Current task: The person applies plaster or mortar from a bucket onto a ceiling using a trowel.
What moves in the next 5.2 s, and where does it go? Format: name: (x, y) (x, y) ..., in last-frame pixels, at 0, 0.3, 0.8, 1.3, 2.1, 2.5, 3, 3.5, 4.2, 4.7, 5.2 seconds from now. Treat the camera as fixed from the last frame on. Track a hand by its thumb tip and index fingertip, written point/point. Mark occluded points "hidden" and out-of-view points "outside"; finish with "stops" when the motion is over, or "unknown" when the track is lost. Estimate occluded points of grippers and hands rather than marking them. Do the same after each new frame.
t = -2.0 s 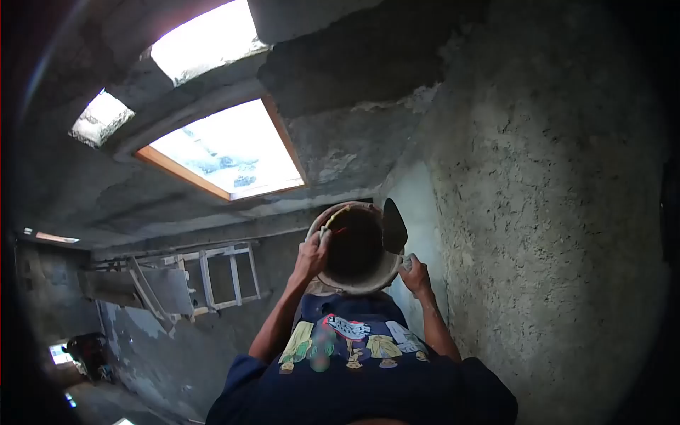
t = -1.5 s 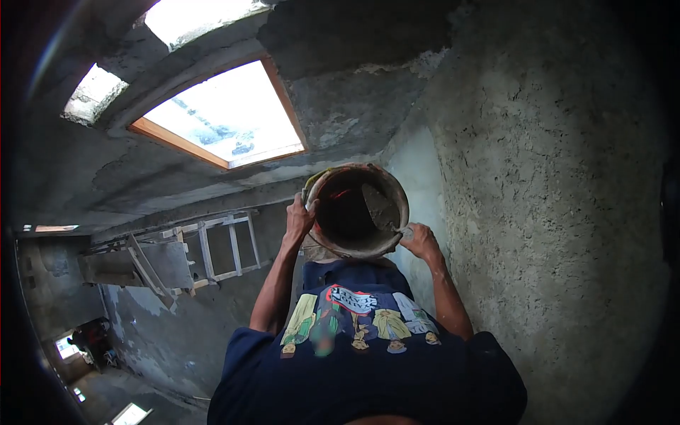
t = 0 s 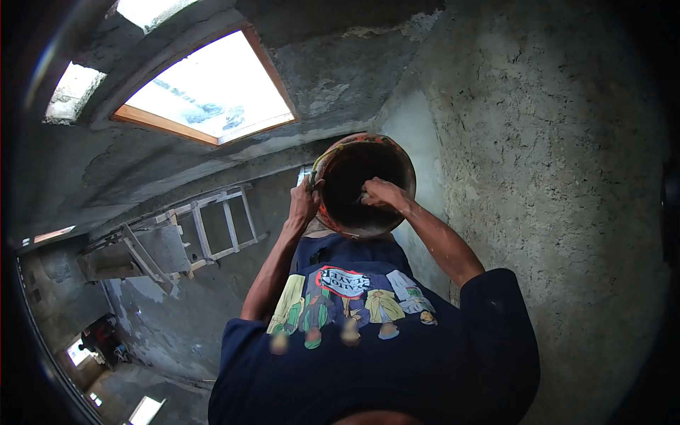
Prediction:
round mortar-stained bucket: (363, 186) (360, 185) (370, 191) (366, 186) (365, 186) (363, 187) (368, 189) (367, 187) (373, 188) (376, 189) (380, 187)
pointed masonry trowel: (357, 199) (367, 208) (369, 210) (381, 198) (372, 194) (368, 202) (376, 202) (371, 191) (385, 197) (382, 206) (375, 211)
left hand: (321, 181)/(317, 180) (315, 180)/(310, 180) (328, 183)/(324, 181) (320, 178)/(315, 179) (319, 180)/(314, 180) (317, 181)/(313, 179) (324, 179)/(319, 177) (321, 179)/(317, 177) (334, 174)/(324, 175) (338, 174)/(330, 175) (338, 177)/(333, 176)
right hand: (367, 201)/(369, 194) (381, 202)/(382, 195) (364, 202)/(368, 203) (366, 190)/(370, 187) (365, 190)/(370, 187) (378, 200)/(376, 193) (379, 200)/(384, 197) (377, 196)/(381, 191) (402, 207)/(405, 196) (392, 213)/(396, 202) (382, 220)/(384, 210)

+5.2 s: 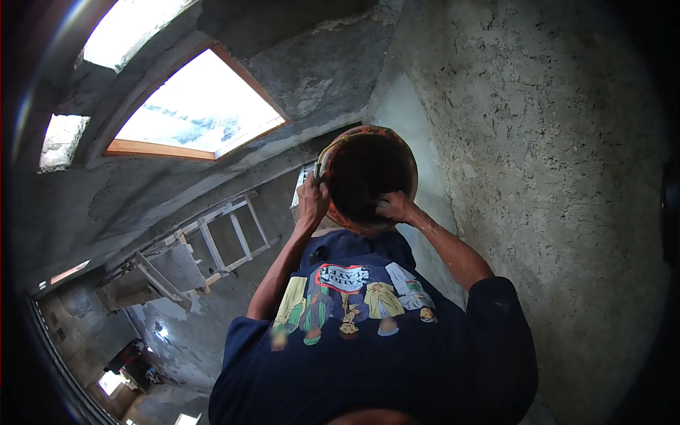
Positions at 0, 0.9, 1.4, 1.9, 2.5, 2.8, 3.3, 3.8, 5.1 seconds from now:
round mortar-stained bucket: (368, 181) (331, 176) (260, 159) (234, 160) (263, 170) (251, 165) (249, 160) (266, 154) (268, 150)
pointed masonry trowel: (370, 204) (348, 142) (319, 32) outside outside outside outside outside outside
left hand: (324, 177)/(320, 177) (292, 173)/(293, 179) (271, 153)/(270, 172) (224, 162)/(227, 179) (248, 172)/(248, 192) (240, 168)/(244, 185) (237, 165)/(242, 182) (256, 155)/(257, 174) (262, 155)/(264, 172)
right hand: (378, 213)/(379, 202) (370, 179)/(369, 179) (322, 70)/(320, 77) outside outside (251, 20)/outside outside outside (292, 1)/outside

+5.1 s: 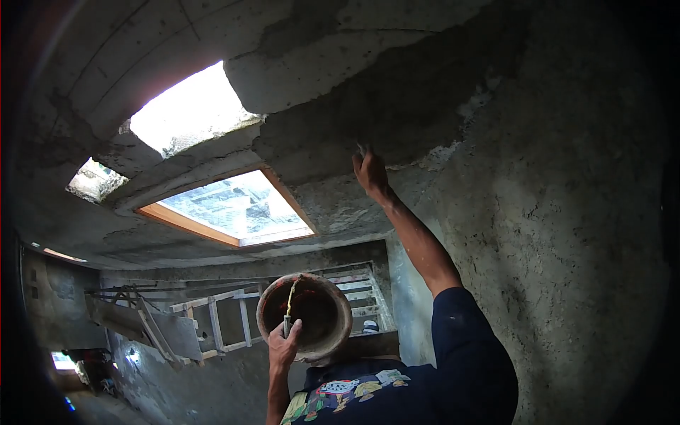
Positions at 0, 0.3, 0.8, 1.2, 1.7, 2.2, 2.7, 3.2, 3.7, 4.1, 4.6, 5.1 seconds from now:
round mortar-stained bucket: (304, 317) (305, 317) (308, 317) (307, 318) (307, 318) (306, 318) (309, 320) (339, 341) (352, 336) (351, 330) (378, 348) (378, 349)
pointed masonry trowel: (355, 132) (381, 115) (357, 130) (386, 114) (346, 138) (365, 109) (369, 205) (401, 307) (361, 337) (371, 328) (402, 342) (387, 353)
right hand: (353, 154)/(361, 147) (377, 140)/(384, 136) (354, 156)/(364, 153) (382, 140)/(389, 135) (347, 167)/(352, 156) (359, 133)/(365, 122) (368, 246)/(381, 232) (427, 339)/(432, 326) (385, 359)/(390, 340) (385, 351)/(394, 333) (416, 352)/(424, 337) (398, 360)/(400, 346)

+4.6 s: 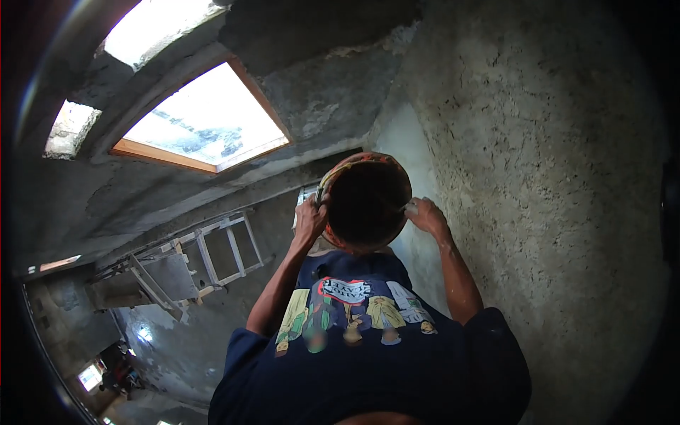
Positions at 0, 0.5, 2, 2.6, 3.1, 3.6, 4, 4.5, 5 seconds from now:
round mortar-stained bucket: (365, 202) (365, 203) (345, 200) (331, 202) (330, 200) (295, 163) (280, 143) (300, 169) (290, 164)
pointed masonry trowel: (391, 206) (377, 220) (360, 214) (347, 183) (375, 78) outside outside outside outside
left hand: (328, 195)/(322, 201) (326, 198)/(322, 200) (299, 208)/(300, 220) (287, 220)/(293, 230) (286, 194)/(294, 207) (306, 164)/(299, 183) (274, 144)/(267, 165) (285, 165)/(282, 184) (281, 167)/(279, 185)
right hand: (407, 214)/(412, 199) (390, 226)/(389, 211) (376, 241)/(377, 228) (363, 230)/(361, 224) (372, 134)/(366, 128) (398, 8)/(391, 2) outside outside outside

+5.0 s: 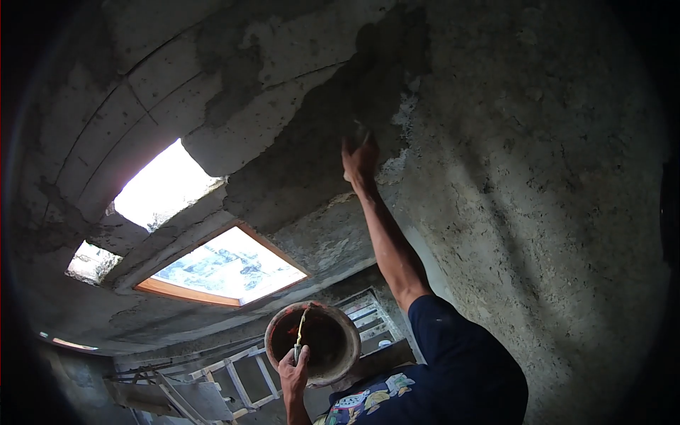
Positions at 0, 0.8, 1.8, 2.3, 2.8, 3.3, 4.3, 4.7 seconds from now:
round mortar-stained bucket: (312, 343) (322, 340) (322, 337) (327, 336) (327, 335) (326, 341) (362, 360) (358, 350)
pointed masonry trowel: (359, 109) (366, 71) (344, 112) (361, 96) (364, 126) (329, 154) (402, 334) (379, 361)
left hand: (306, 347)/(306, 360) (311, 345)/(312, 356) (315, 341)/(313, 354) (319, 340)/(317, 353) (323, 340)/(318, 354) (324, 342)/(322, 353) (348, 360)/(346, 366) (320, 362)/(309, 360)
right hand: (346, 136)/(362, 123) (357, 94)/(370, 89) (335, 136)/(346, 123) (351, 121)/(362, 111) (354, 155)/(367, 142) (322, 182)/(331, 167) (429, 361)/(433, 347) (410, 379)/(412, 365)

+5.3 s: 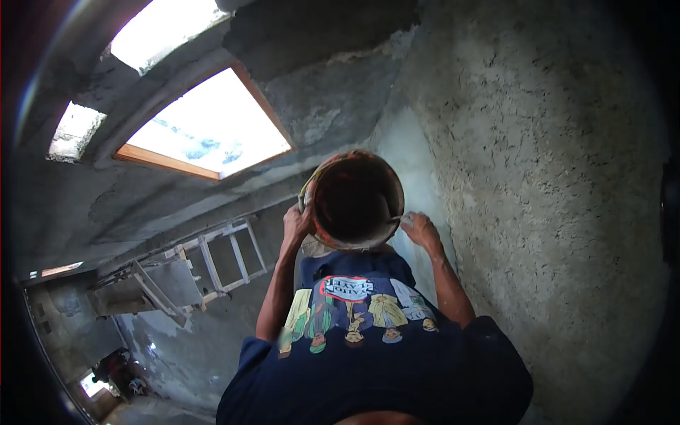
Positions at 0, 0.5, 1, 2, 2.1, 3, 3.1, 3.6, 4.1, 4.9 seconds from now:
round mortar-stained bucket: (355, 200) (370, 210) (373, 210) (339, 202) (334, 202) (289, 171) (277, 163) (291, 178) (303, 176) (306, 180)
pointed masonry trowel: (384, 211) (389, 218) (383, 224) (355, 192) (356, 167) outside outside outside outside (359, 13)
left hand: (312, 199)/(311, 218) (339, 203)/(332, 207) (341, 201)/(335, 207) (292, 209)/(299, 228) (291, 216)/(299, 230) (255, 177)/(260, 197) (242, 174)/(250, 196) (248, 185)/(257, 206) (261, 185)/(266, 206) (266, 183)/(269, 205)
right hand: (401, 225)/(408, 215) (399, 225)/(403, 218) (388, 232)/(389, 223) (377, 231)/(380, 222) (375, 210)/(376, 206) outside outside outside outside (342, 37)/(362, 30)

